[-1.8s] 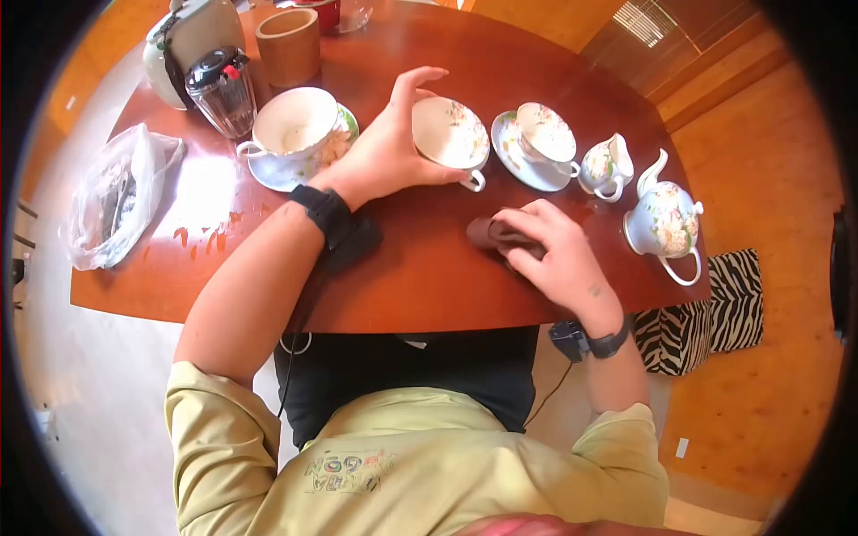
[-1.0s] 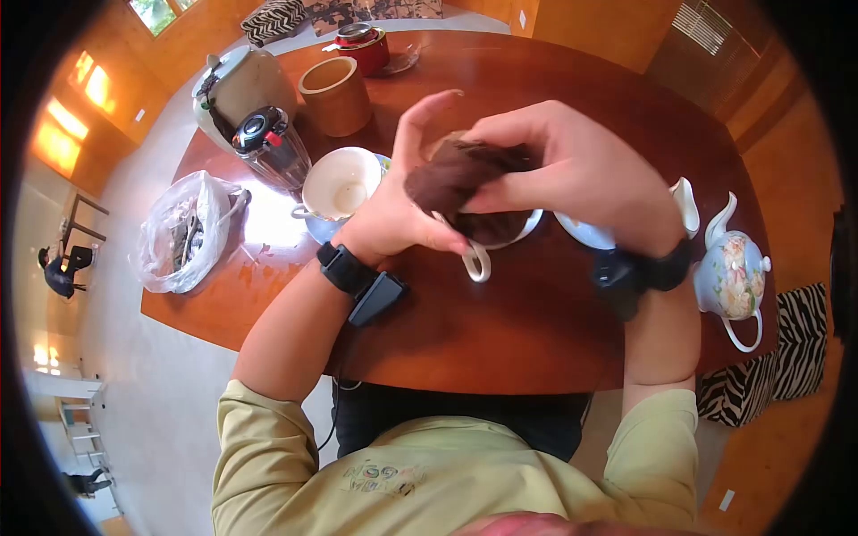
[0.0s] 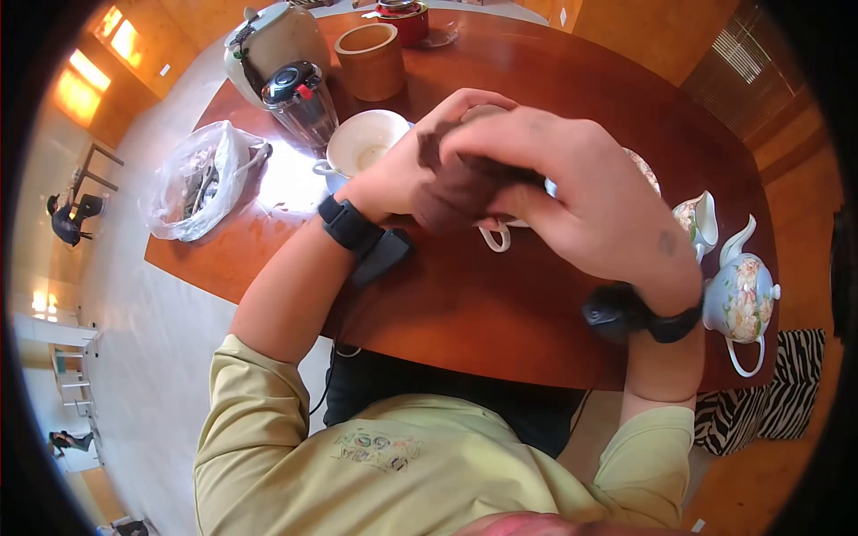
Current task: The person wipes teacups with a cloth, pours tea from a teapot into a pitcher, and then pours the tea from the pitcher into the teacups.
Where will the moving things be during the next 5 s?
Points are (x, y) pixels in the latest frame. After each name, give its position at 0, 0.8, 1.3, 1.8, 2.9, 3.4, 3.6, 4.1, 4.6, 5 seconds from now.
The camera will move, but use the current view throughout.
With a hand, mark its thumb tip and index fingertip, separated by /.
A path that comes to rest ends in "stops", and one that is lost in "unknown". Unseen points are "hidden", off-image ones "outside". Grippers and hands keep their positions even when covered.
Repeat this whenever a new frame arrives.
brown cloth: (463, 181) (486, 128) (473, 127) (571, 98) (667, 105) (662, 151) (642, 160) (606, 162) (609, 173) (486, 100)
floral teacup: (485, 201) (470, 170) (466, 153) (483, 128) (520, 156) (526, 163) stops
floral teacup: (641, 174) (641, 174) (641, 174) (641, 174) (641, 174) (641, 174) (641, 174) (625, 195) (598, 237) (474, 159)
left hand: (501, 223)/(518, 115) (506, 217)/(476, 58) (512, 181)/(465, 56) (518, 189)/(456, 69) (534, 194)/(499, 117) (531, 207)/(519, 116) (523, 203)/(513, 111) (531, 227)/(529, 114) (542, 274)/(502, 86) (493, 184)/(475, 89)
right hand: (518, 184)/(473, 133) (486, 143)/(472, 101) (500, 146)/(492, 95) (592, 77)/(587, 23) (683, 59)/(683, 47) (661, 149)/(651, 128) (644, 157)/(639, 133) (623, 183)/(614, 159) (611, 207)/(582, 138) (518, 137)/(523, 77)

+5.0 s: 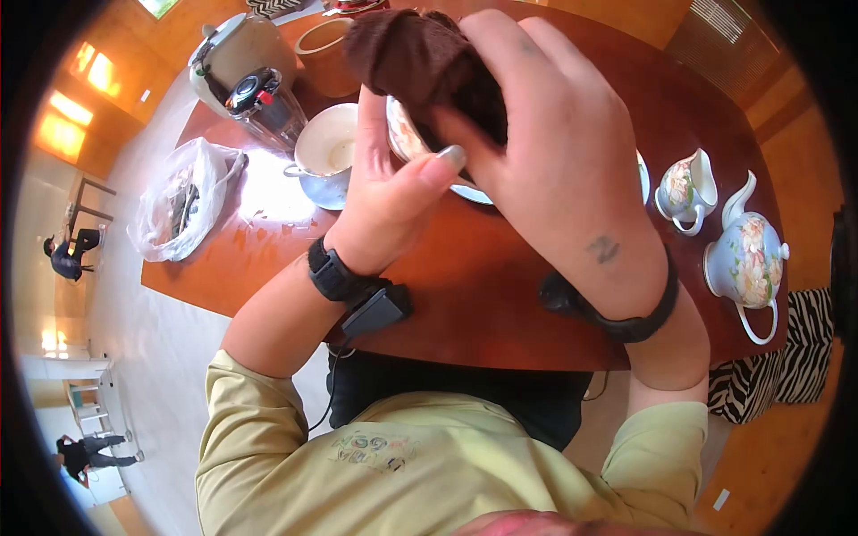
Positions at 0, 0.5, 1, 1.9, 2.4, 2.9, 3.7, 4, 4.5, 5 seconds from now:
brown cloth: (426, 70) (500, 104) (490, 122) (538, 115) (640, 78) (622, 116) (553, 90) (541, 106) (544, 118) (540, 157)
floral teacup: (492, 137) (492, 137) (492, 137) (492, 137) (492, 137) (492, 137) (492, 137) (483, 135) (485, 120) (482, 125)
floral teacup: (418, 134) (483, 167) (492, 189) (467, 188) (608, 114) (616, 154) (593, 171) stops
left hand: (447, 158)/(426, 64) (453, 150)/(484, 85) (453, 176)/(504, 102) (365, 113)/(487, 128) (496, 241)/(580, 220) (523, 274)/(564, 253) (528, 296)/(566, 280) (526, 295)/(560, 285) (514, 228)/(535, 216) (481, 175)/(485, 146)
right hand: (469, 104)/(462, 37) (522, 148)/(495, 82) (510, 152)/(488, 84) (528, 148)/(493, 71) (625, 107)/(610, 71) (634, 138)/(616, 101) (519, 74)/(547, 47) (521, 98)/(544, 78) (559, 134)/(558, 120) (558, 167)/(552, 146)

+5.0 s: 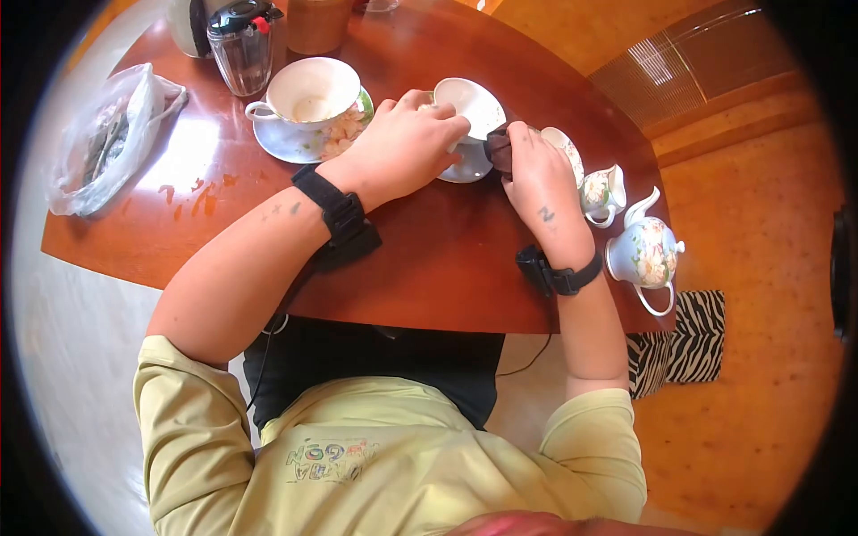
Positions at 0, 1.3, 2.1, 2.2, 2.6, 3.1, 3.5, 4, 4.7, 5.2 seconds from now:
brown cloth: (500, 149) (613, 192) (526, 229) (523, 225) (531, 224) (410, 21) (305, 101) (323, 64) (356, 24) (348, 11)
floral teacup: (314, 94) (314, 94) (314, 94) (314, 94) (314, 94) (306, 98) (291, 113) (288, 99) (301, 74) (254, 79)
left hand: (447, 154)/(459, 129) (447, 158)/(455, 133) (448, 167)/(445, 141) (447, 166)/(446, 142) (368, 149)/(371, 67) (276, 119)/(259, 114) (305, 150)/(290, 125) (296, 147)/(288, 78) (306, 113)/(284, 91) (300, 121)/(259, 113)
right hand: (512, 159)/(515, 142) (636, 215)/(640, 164) (529, 239)/(526, 191) (528, 236)/(525, 187) (534, 214)/(533, 167) (440, 7)/outside (321, 108)/(310, 70) (313, 96)/(309, 53) (349, 43)/(332, 23) (339, 51)/(315, 35)

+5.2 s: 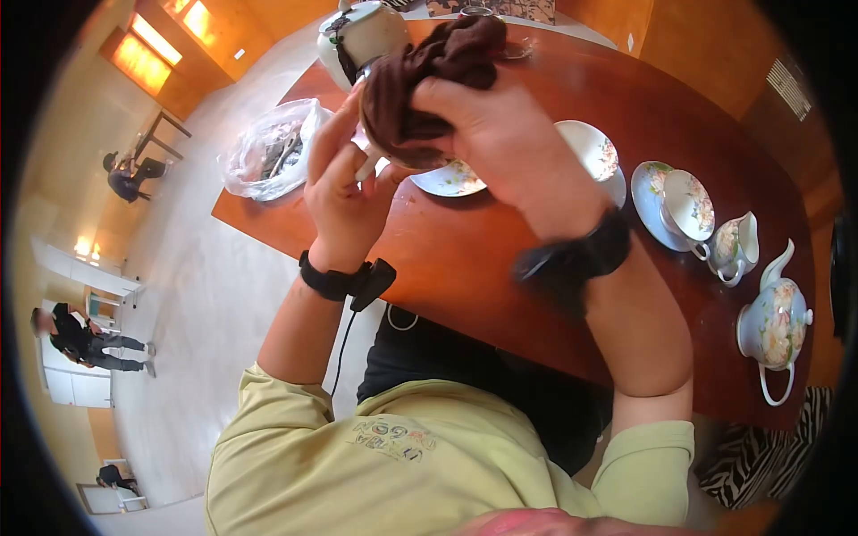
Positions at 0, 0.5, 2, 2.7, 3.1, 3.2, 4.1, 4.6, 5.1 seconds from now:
brown cloth: (422, 80) (445, 51) (494, 147) (620, 76) (562, 90) (534, 111) (531, 271) stops
floral teacup: (382, 127) (363, 123) (391, 146) (465, 136) (457, 137) (453, 138) (465, 146) (472, 152) (472, 152)
left hand: (419, 159)/(386, 152) (368, 157)/(345, 131) (360, 162)/(381, 147) (454, 160)/(438, 127) (451, 158)/(423, 144) (451, 159)/(422, 145) (437, 172)/(420, 154) (403, 157)/(415, 130) (413, 172)/(425, 149)
right hand: (421, 111)/(406, 100) (448, 67)/(431, 64) (499, 132)/(502, 121) (636, 64)/(616, 42) (590, 82)/(561, 68) (559, 107)/(533, 77) (594, 312)/(566, 271) (780, 344)/(803, 306) (819, 340)/(821, 310)

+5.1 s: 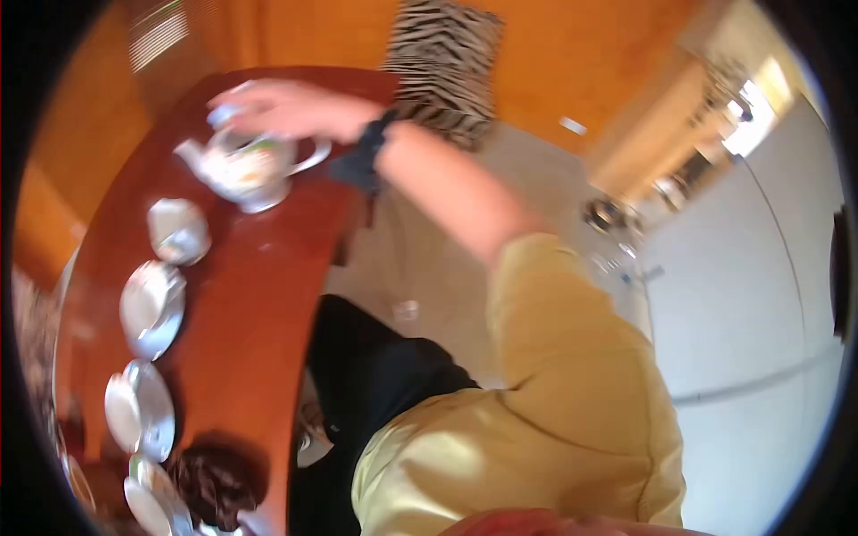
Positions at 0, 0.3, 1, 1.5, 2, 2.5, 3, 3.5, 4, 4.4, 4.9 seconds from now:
floral teapot: (248, 165) (248, 165) (244, 164) (241, 193) (185, 519) outside outside (265, 422) (255, 216) (238, 194) (258, 186)
teapot lid: (231, 111) hidden hidden hidden (298, 141) (298, 141) (298, 141) (298, 141) (298, 141) (298, 141) (298, 128)
right hand: (233, 109)/(218, 106) (291, 116)/(282, 111) (299, 118)/(291, 135) (305, 110)/(341, 137) (154, 489)/(202, 496) outside outside (297, 340)/(292, 361) (327, 172)/(341, 195) (311, 134)/(298, 163) (298, 146)/(290, 123)

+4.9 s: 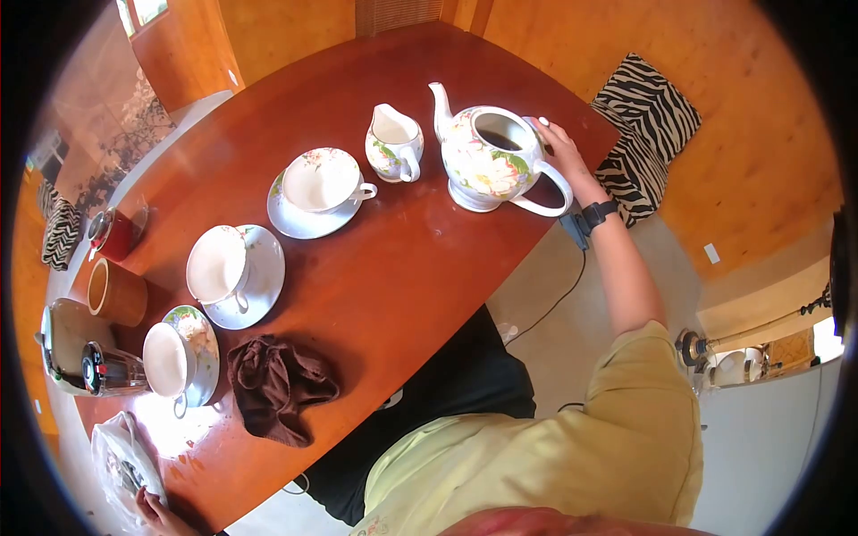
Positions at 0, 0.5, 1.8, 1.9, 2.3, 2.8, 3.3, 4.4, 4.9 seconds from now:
floral teapot: (489, 158) (489, 158) (507, 154) (511, 153) (513, 133) (512, 116) (512, 111) (514, 143) (515, 134)
teapot lid: (539, 130) (563, 98) (511, 123) (510, 122) (494, 102) (476, 87) (475, 82) (509, 111) (528, 106)
right hand: (531, 145)/(532, 120) (597, 98)/(567, 87) (569, 143)/(560, 145) (569, 132)/(575, 148) (563, 95)/(563, 100) (541, 59)/(546, 70) (540, 50)/(534, 59) (564, 114)/(566, 116) (577, 126)/(575, 146)

